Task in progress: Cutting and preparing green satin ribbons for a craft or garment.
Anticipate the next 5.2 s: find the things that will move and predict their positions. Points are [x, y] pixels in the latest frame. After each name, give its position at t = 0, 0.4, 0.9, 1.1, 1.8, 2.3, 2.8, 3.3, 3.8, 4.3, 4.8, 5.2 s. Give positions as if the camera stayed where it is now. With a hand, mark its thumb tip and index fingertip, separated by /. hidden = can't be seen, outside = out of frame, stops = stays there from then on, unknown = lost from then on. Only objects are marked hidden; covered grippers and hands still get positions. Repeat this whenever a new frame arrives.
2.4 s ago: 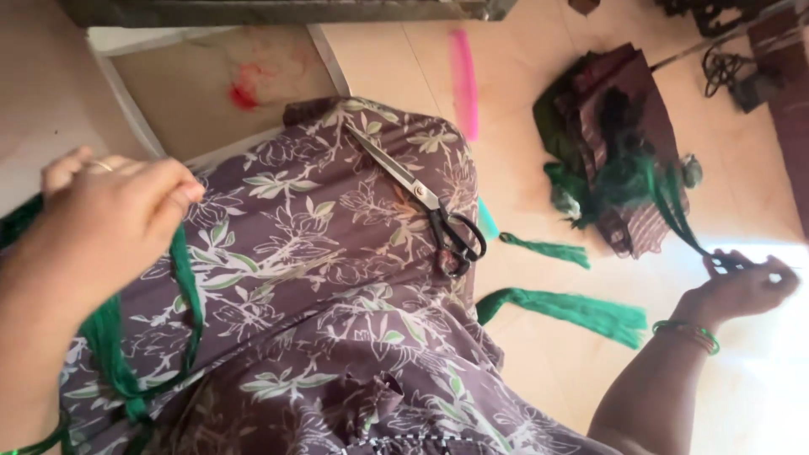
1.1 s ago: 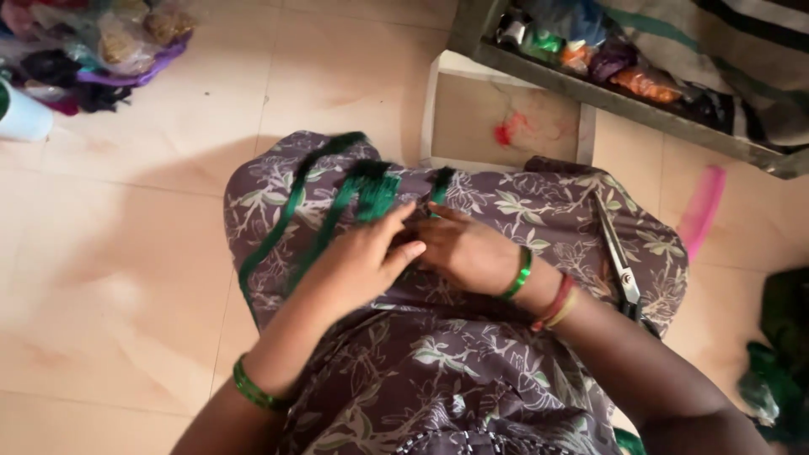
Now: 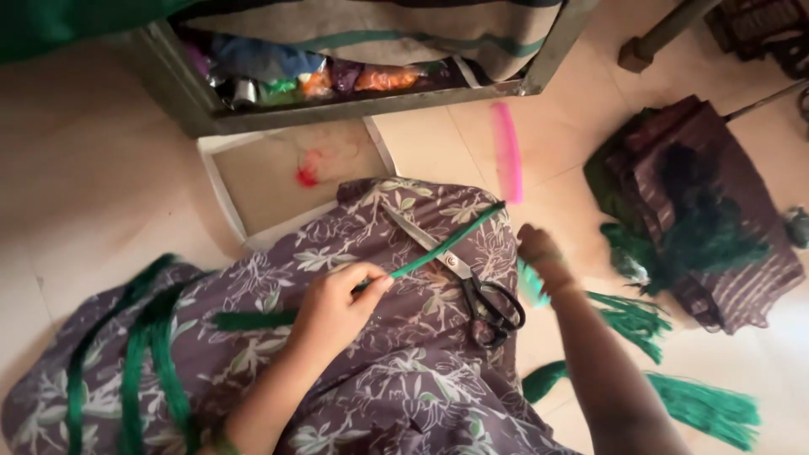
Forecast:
black-handled scissors: [458, 268] [458, 268] [458, 268] [458, 268] [458, 268] [458, 268] [458, 268] [458, 268] [458, 268] [468, 267] [430, 308] [385, 311]
teal comb: [531, 283] [511, 188] [474, 212] [495, 184] [453, 228] hidden hidden hidden hidden hidden hidden hidden
green silk thread bundle: [402, 270] [401, 280] [369, 282] [368, 289] [350, 285] [339, 284] [206, 302] [160, 310] [202, 323] [194, 317] [156, 324] [156, 314]
left hand: [388, 281]/[381, 278] [385, 293]/[381, 289] [342, 297]/[340, 299] [338, 306]/[335, 308] [318, 301]/[315, 301] [306, 299]/[304, 299] [85, 327]/[92, 325] [259, 320]/[250, 287] [314, 315]/[309, 306] [305, 263]/[301, 261] [255, 245]/[261, 253] [266, 247]/[273, 252]
right hand: [526, 238]/[523, 230] [517, 232]/[526, 229] [510, 232]/[530, 224] [508, 234]/[523, 222] [515, 256]/[517, 250] [522, 233]/[527, 222] [327, 287]/[325, 293] [319, 283]/[318, 290] [357, 288]/[361, 293] [479, 332]/[483, 299] [447, 376]/[448, 361] [402, 377]/[404, 356]

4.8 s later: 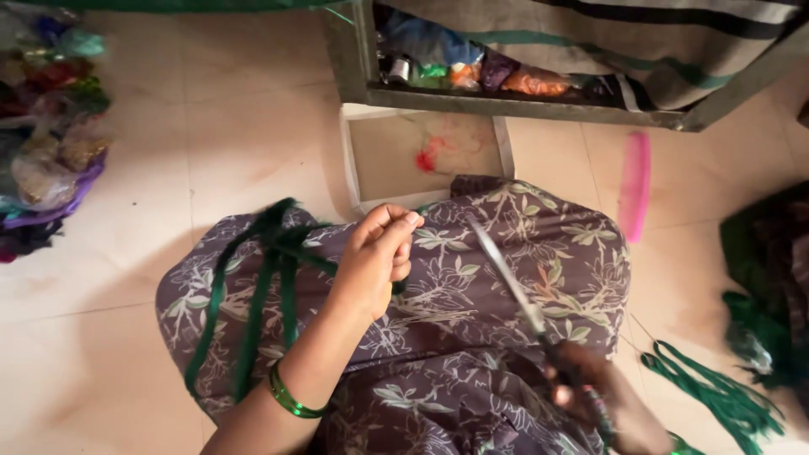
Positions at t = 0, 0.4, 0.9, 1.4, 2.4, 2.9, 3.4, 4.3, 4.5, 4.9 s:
black-handled scissors: [536, 321] [495, 311] [520, 305] [488, 306] [581, 281] [587, 275] stops
green silk thread bundle: [322, 264] [323, 256] [393, 264] [323, 257] [374, 261] [354, 265] [327, 255] [337, 257] stops
left hand: [411, 218]/[414, 226] [418, 223]/[421, 228] [402, 206]/[406, 209] [415, 217]/[415, 227] [385, 217]/[384, 218] [348, 239]/[348, 242] [425, 260]/[424, 256] [441, 254]/[440, 246] stops
right hand: [551, 391]/[549, 377] [510, 376]/[510, 358] [526, 374]/[530, 355] [506, 372]/[508, 362] [571, 326]/[575, 313] [404, 321]/[401, 315] [468, 300]/[457, 287] [461, 282]/[459, 270] [462, 283]/[456, 273] [463, 287]/[456, 279]

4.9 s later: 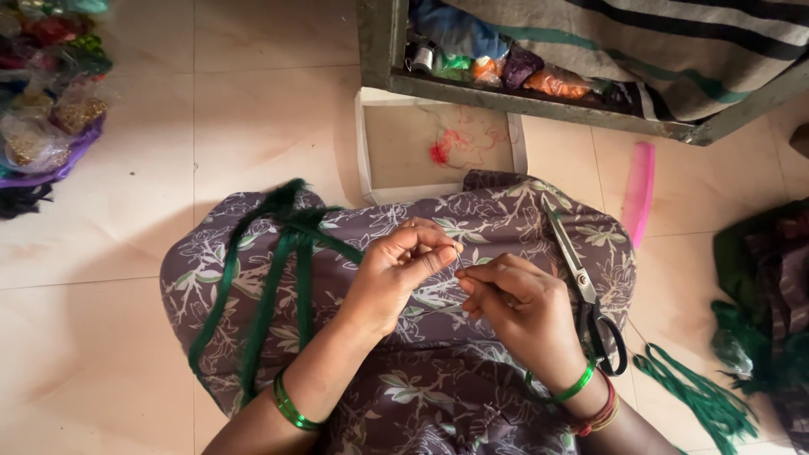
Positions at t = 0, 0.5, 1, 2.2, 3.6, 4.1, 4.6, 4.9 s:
green silk thread bundle: [344, 250] [347, 253] [366, 258] [460, 170] outside hidden hidden hidden
green silk thread bundle: [305, 293] [305, 293] [305, 293] [305, 293] [305, 293] [305, 293] [299, 283] [364, 286]
left hand: [450, 256]/[449, 250] [453, 273]/[452, 266] [471, 278]/[474, 267] [441, 194]/[457, 204] [460, 264]/[479, 246] [249, 233]/[262, 205] [321, 326]/[294, 327] [396, 345]/[385, 350]
right hand: [471, 287]/[465, 277] [477, 279]/[477, 257] [489, 258]/[484, 261] [491, 221]/[485, 205] outside [663, 363]/[664, 371] [653, 244]/[638, 238] [449, 328]/[435, 276]

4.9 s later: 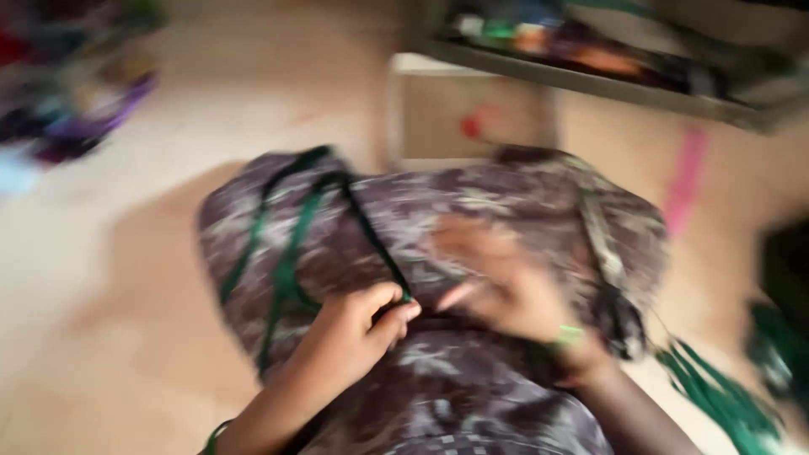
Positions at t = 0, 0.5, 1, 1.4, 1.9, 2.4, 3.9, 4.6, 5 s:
pink comb: [684, 181] [684, 181] [680, 168] [609, 199] [655, 186] [629, 208] [665, 285] stops
green silk thread bundle: [379, 250] [551, 254] [582, 239] [574, 238] [546, 258] [532, 245] [352, 219] [387, 217] [382, 196]
left hand: [409, 312]/[398, 317] [498, 262]/[493, 251] [525, 252]/[518, 257] [521, 253]/[514, 261] [495, 269]/[489, 276] [475, 257]/[472, 263] [217, 196]/[223, 199] [503, 260]/[501, 247] [484, 213]/[477, 209]
right hand: [464, 298]/[452, 245] [722, 266]/[711, 266] [655, 203]/[690, 190] [656, 260]/[671, 248] [678, 248]/[679, 243] [659, 273]/[666, 266] [495, 249]/[488, 265] [515, 253]/[512, 263] [610, 307]/[621, 286]

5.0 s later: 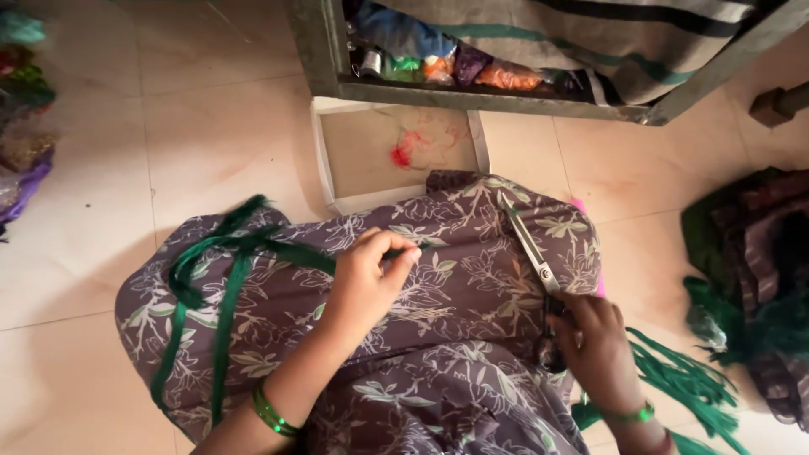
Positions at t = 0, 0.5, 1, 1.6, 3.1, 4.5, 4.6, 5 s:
black-handled scissors: [547, 278] [560, 313] [467, 296] [536, 274] [472, 218] stops
green silk thread bundle: [310, 258] [309, 257] [288, 257] [279, 257] [302, 250] [302, 253] [303, 253] [313, 264]
left hand: [416, 252]/[410, 248] [407, 230]/[403, 230] [392, 220]/[396, 223] [377, 222]/[381, 226] [415, 252]/[417, 245] [419, 273]/[417, 273] [423, 276]/[420, 275] [435, 283]/[434, 273]
right hand: [552, 316]/[558, 294] [568, 373]/[571, 360] [496, 367]/[488, 350] [551, 335]/[558, 309] [444, 268]/[440, 261] [431, 272]/[427, 251] [430, 271]/[427, 257] [450, 253]/[443, 257]

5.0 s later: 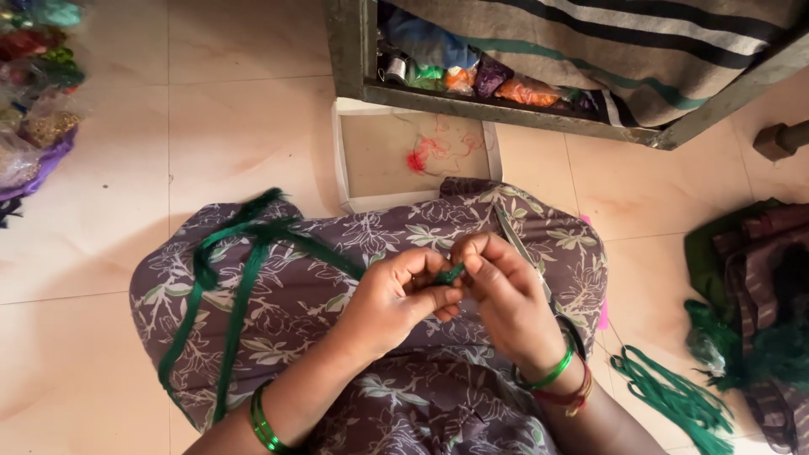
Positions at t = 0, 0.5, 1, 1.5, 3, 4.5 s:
green silk thread bundle: [335, 259] [333, 258] [336, 255] [338, 257] [442, 310] [407, 244]
left hand: [451, 291]/[451, 280] [441, 286]/[444, 275] [438, 286]/[437, 272] [440, 290]/[444, 281] [464, 320]/[464, 313] [419, 296]/[419, 293]
right hand: [471, 262]/[464, 265] [471, 271]/[453, 263] [462, 282]/[453, 265] [476, 286]/[463, 266] [577, 276]/[557, 269] [437, 285]/[435, 287]

